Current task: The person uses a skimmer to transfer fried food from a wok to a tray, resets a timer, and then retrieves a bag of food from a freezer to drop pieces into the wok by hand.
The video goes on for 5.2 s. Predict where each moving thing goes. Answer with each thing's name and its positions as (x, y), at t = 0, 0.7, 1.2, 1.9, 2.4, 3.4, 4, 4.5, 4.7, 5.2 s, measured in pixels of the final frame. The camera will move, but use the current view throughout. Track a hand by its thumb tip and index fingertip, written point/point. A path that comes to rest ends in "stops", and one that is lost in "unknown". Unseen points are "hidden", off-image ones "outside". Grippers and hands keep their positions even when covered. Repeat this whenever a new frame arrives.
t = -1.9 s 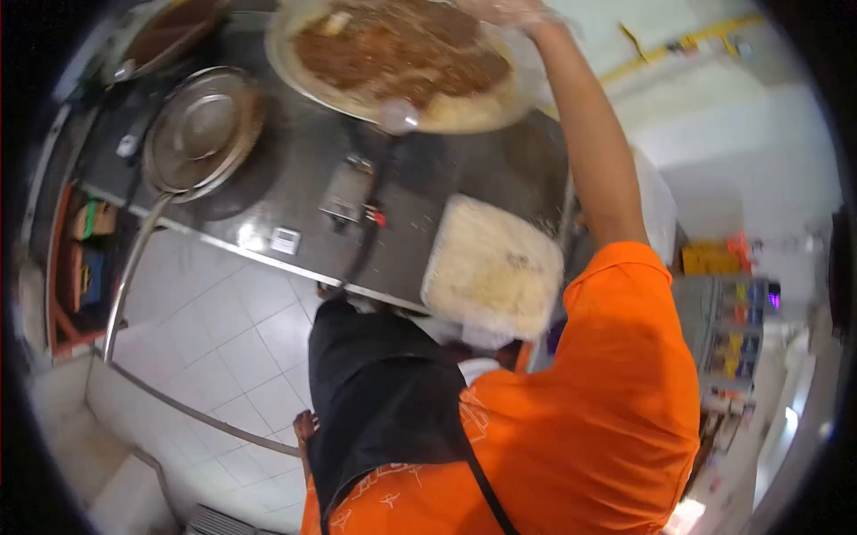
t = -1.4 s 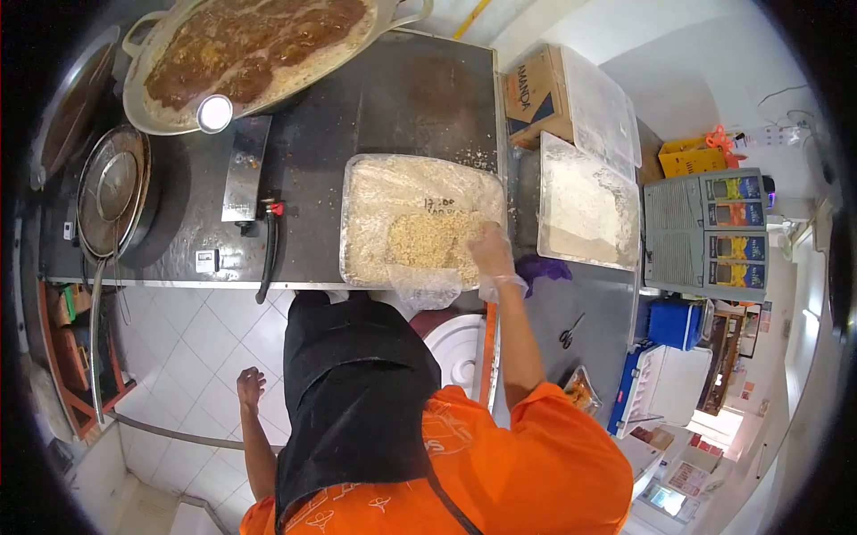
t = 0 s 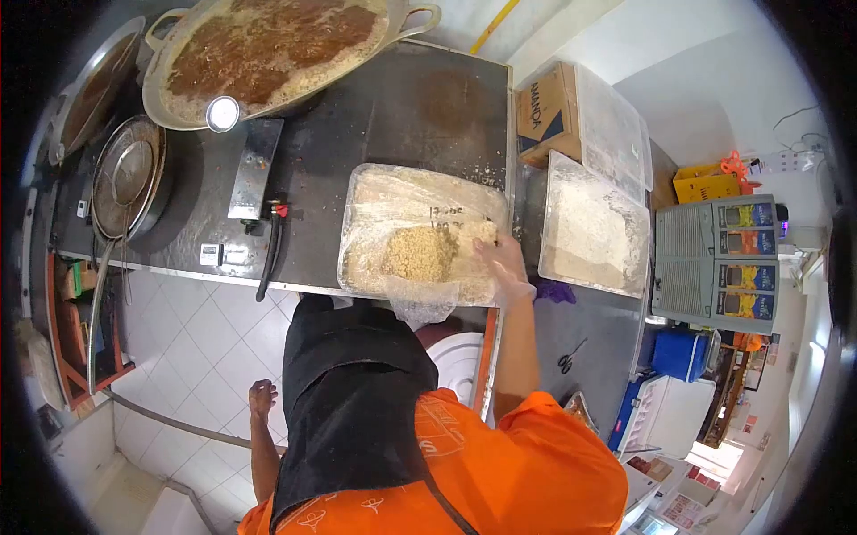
breaded chicken piece: (474, 242) (453, 111) outside hidden hidden hidden hidden hidden hidden hidden
left hand: (268, 381)/(271, 381) (270, 385)/(274, 385) (264, 410)/(269, 410) (252, 372)/(256, 372) (254, 361)/(256, 361) (267, 398)/(269, 396) (287, 411)/(288, 411) (263, 394)/(265, 393) (279, 409)/(282, 407) (282, 412)/(285, 410)
right hand: (475, 243)/(477, 235) (482, 112)/(469, 78) outside (439, 226)/(443, 221) (446, 228)/(452, 226) (473, 214)/(476, 211) (471, 218)/(474, 212) (446, 190)/(449, 182) (444, 191)/(445, 182) (447, 205)/(446, 195)

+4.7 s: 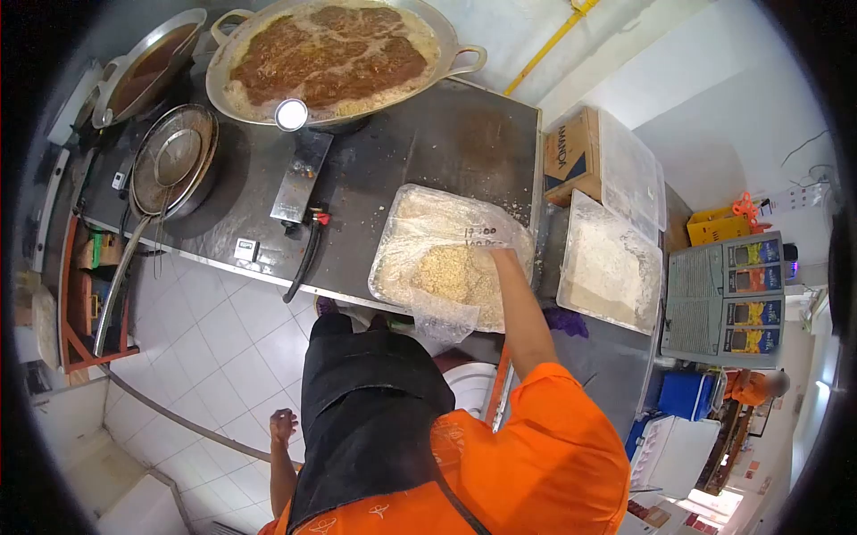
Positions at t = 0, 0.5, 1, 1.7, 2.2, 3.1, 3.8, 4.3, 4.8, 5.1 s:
breaded chicken piece: hidden hidden hidden hidden (504, 268) (337, 28) (293, 35) (361, 27) hidden hidden
left hand: (289, 410)/(291, 410) (291, 414)/(294, 414) (294, 408)/(296, 408) (295, 418)/(296, 418) (285, 406)/(288, 406) (284, 401)/(288, 401) (273, 413)/(278, 413) (269, 411)/(273, 411) (264, 369)/(267, 370) (279, 360)/(280, 361)
right hand: (475, 220)/(476, 212) (476, 233)/(476, 224) (478, 237)/(481, 230) (473, 254)/(481, 249) (507, 257)/(515, 255) (323, 9)/(340, 6) (286, 10)/outside outside (461, 278)/(470, 264) (445, 258)/(463, 253)

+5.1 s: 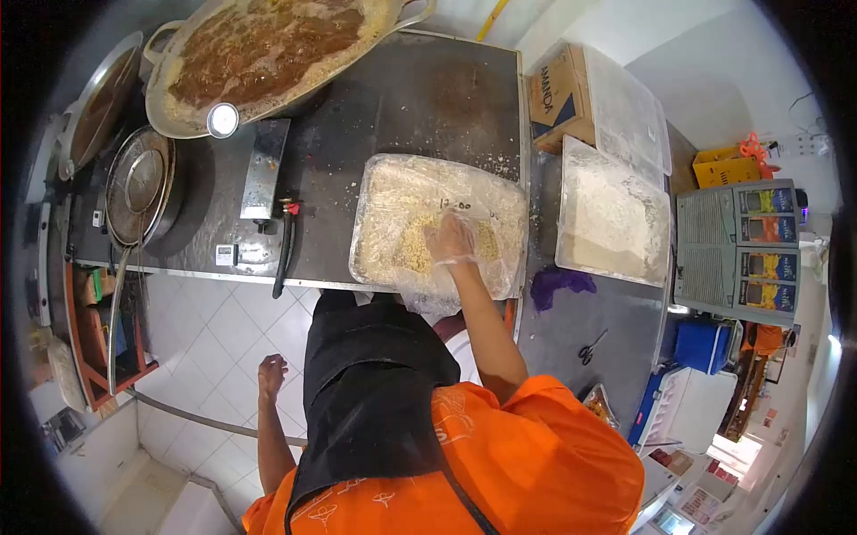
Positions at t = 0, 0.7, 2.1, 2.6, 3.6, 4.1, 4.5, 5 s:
breaded chicken piece: hidden hidden hidden (477, 221) (259, 55) hidden hidden hidden
left hand: (279, 357)/(280, 357) (310, 383)/(313, 382) (309, 373)/(313, 372) (317, 380)/(319, 378) (303, 395)/(308, 394) (286, 379)/(290, 378) (284, 374)/(286, 373) (310, 404)/(312, 400)
right hand: (425, 230)/(445, 221) (425, 220)/(450, 205) (441, 252)/(456, 241) (484, 216)/(501, 201) (275, 29)/(272, 24) (428, 242)/(429, 234) (438, 251)/(438, 229) (447, 256)/(438, 230)

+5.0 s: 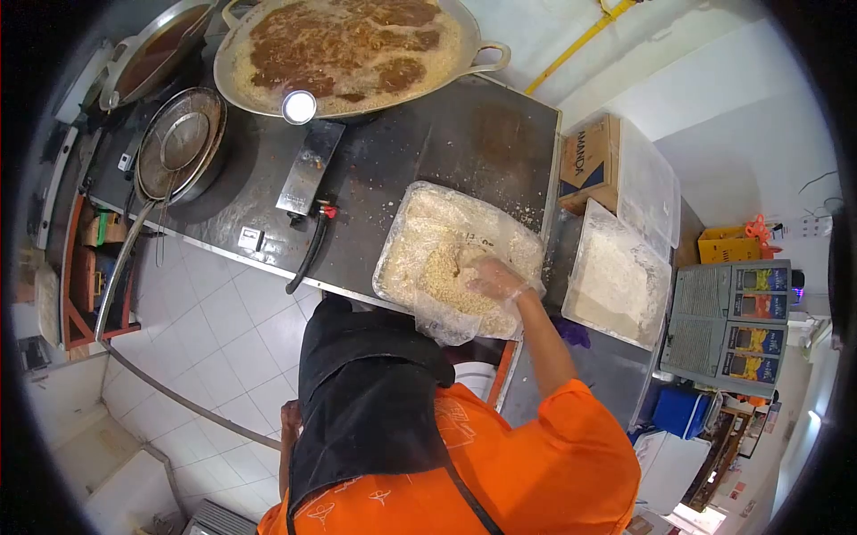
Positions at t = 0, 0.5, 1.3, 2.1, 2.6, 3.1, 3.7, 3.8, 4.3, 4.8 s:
breaded chicken piece: hidden hidden (489, 281) (261, 52) hidden hidden hidden hidden hidden hidden
left hand: (298, 404)/(299, 400) (286, 376)/(288, 377) (295, 383)/(294, 381) (292, 390)/(296, 390) (294, 397)/(295, 397) (271, 357)/(274, 358) (296, 404)/(296, 402) (296, 402)/(296, 401) (277, 374)/(280, 375) (287, 386)/(288, 384)
right hand: (469, 289)/(465, 263) (477, 273)/(485, 255) (508, 281)/(518, 263) (266, 38)/(292, 20) (321, 53)/(335, 38) (449, 249)/(458, 236) (440, 224)/(449, 220) (446, 234)/(455, 229) (479, 251)/(478, 252) (432, 262)/(443, 251)

